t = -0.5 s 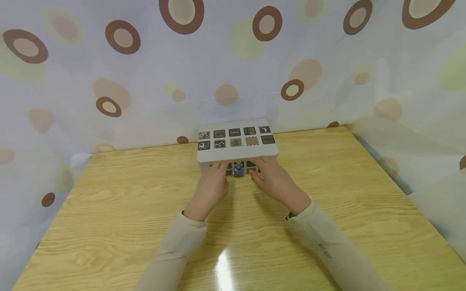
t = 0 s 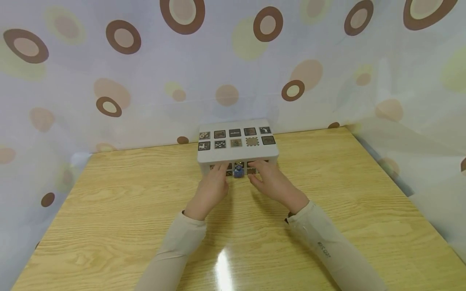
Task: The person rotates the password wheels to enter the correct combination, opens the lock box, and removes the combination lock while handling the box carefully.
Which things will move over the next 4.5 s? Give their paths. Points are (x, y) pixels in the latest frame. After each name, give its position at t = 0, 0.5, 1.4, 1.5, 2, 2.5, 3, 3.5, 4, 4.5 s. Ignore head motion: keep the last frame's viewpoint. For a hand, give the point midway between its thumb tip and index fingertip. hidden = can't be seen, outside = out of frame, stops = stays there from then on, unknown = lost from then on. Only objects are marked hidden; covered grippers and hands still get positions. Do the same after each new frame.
left hand: (231, 170) (232, 174) (238, 175) stops

